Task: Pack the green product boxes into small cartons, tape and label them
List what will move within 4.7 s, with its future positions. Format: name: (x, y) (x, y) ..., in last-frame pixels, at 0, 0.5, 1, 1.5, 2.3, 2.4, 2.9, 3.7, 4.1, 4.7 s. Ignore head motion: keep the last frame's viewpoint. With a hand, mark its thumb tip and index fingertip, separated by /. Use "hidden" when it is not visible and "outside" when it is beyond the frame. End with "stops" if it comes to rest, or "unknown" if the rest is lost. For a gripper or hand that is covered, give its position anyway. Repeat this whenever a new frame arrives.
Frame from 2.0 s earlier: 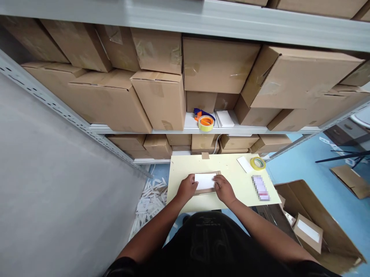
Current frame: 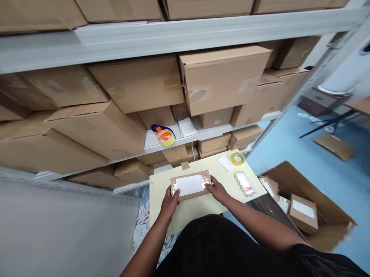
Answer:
small taped brown carton: (191, 185) (213, 183) (271, 179) (320, 184) (294, 185) (294, 185) hidden hidden hidden hidden
white shipping label: (190, 185) (211, 182) (268, 177) (318, 182) (294, 184) (294, 184) hidden hidden hidden hidden
left hand: (179, 189)/(175, 184) (199, 182)/(197, 176) (263, 175)/(256, 168) (311, 172)/(303, 166) (280, 171)/(275, 172) (278, 178)/(272, 179) (246, 254)/(240, 247) outside outside outside
right hand: (207, 184)/(206, 175) (231, 190)/(234, 180) (299, 191)/(297, 182) (355, 201)/(354, 197) (321, 187)/(313, 185) (315, 186)/(308, 183) (268, 193)/(261, 189) outside/(174, 270) outside outside

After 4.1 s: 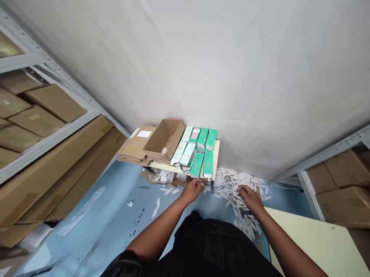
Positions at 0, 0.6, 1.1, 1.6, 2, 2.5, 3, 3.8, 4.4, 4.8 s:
green product box with pink bottle picture: (188, 154) (186, 151) (188, 151) (186, 150) (222, 170) (317, 263) outside outside (362, 272) (366, 276)
left hand: (203, 184)/(203, 183) (188, 162)/(185, 154) (189, 164)/(186, 152) (183, 155)/(187, 151) (212, 178)/(223, 170) (291, 248)/(289, 234) outside/(315, 254) (336, 260)/outside (339, 261)/(350, 259) (344, 254)/(353, 262)
right hand: (239, 189)/(237, 188) (211, 175)/(211, 177) (205, 172)/(205, 174) (207, 173)/(207, 175) (227, 175)/(229, 173) (313, 261)/(327, 266) outside outside (331, 258)/(335, 271) (333, 257)/(337, 272)

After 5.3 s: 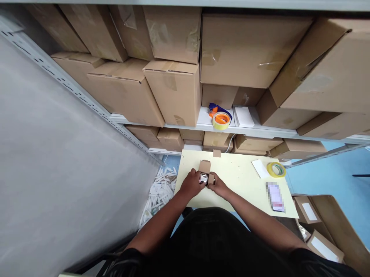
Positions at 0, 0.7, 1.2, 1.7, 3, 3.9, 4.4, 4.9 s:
pink bottle: (203, 178) (200, 171) (207, 179) (216, 179) hidden (219, 164) (208, 172) (208, 180)
left hand: (204, 183)/(202, 177) (202, 176)/(198, 163) (193, 167)/(192, 156) (221, 177)/(216, 165) unknown
right hand: (208, 185)/(208, 173) (204, 186)/(205, 171) (226, 180)/(213, 181) (224, 191)/(218, 181) (223, 178)/(224, 171) (221, 161)/(225, 151) (208, 177)/(213, 162) (207, 186)/(207, 171)

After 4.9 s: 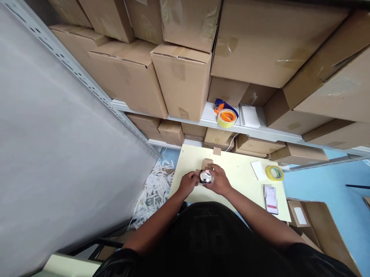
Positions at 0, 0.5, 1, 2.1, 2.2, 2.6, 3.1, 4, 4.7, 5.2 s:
left hand: (197, 175)/(197, 179) (199, 177)/(199, 181) (199, 177)/(199, 181) (201, 176)/(202, 180) (201, 176)/(202, 180) (201, 176)/(201, 179) (202, 176)/(202, 178) (206, 183)/(206, 177) (206, 184)/(207, 178) (205, 190)/(202, 177)
right hand: (204, 183)/(206, 168) (207, 185)/(207, 170) (207, 178)/(207, 168) (211, 174)/(211, 174) (211, 173)/(210, 171) (212, 172)/(211, 172) (216, 171)/(218, 171) (214, 184)/(215, 176) (215, 181)/(214, 180) (211, 190)/(209, 178)

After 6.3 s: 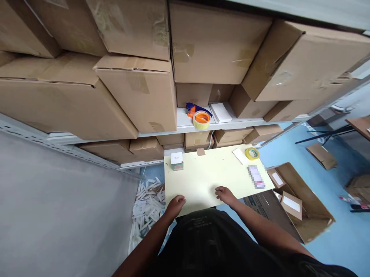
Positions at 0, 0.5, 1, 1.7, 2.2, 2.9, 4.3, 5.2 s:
blue and orange tape dispenser: (200, 117) (200, 117) (200, 117) (200, 117) (200, 118) (225, 151) (250, 190) hidden
left hand: (186, 198)/(185, 198) (205, 201)/(204, 200) (216, 215)/(215, 214) (210, 208)/(209, 206) (196, 221)/(196, 219) (192, 223)/(193, 221) outside unknown
right hand: (215, 192)/(214, 191) (230, 189)/(228, 188) (236, 192)/(233, 192) (235, 195)/(232, 194) (204, 123)/(207, 115) (231, 154)/(231, 154) (222, 213)/(217, 207) unknown

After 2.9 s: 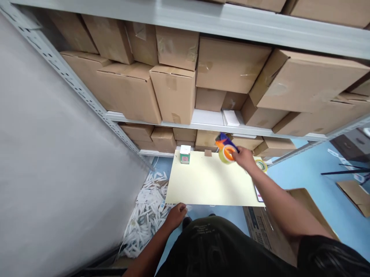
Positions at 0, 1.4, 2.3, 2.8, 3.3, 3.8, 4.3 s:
blue and orange tape dispenser: (227, 148) (246, 193) hidden hidden hidden hidden hidden
left hand: (185, 209)/(187, 208) (198, 272)/(196, 267) unknown
right hand: (232, 152)/(232, 153) (214, 206)/(211, 201) outside unknown

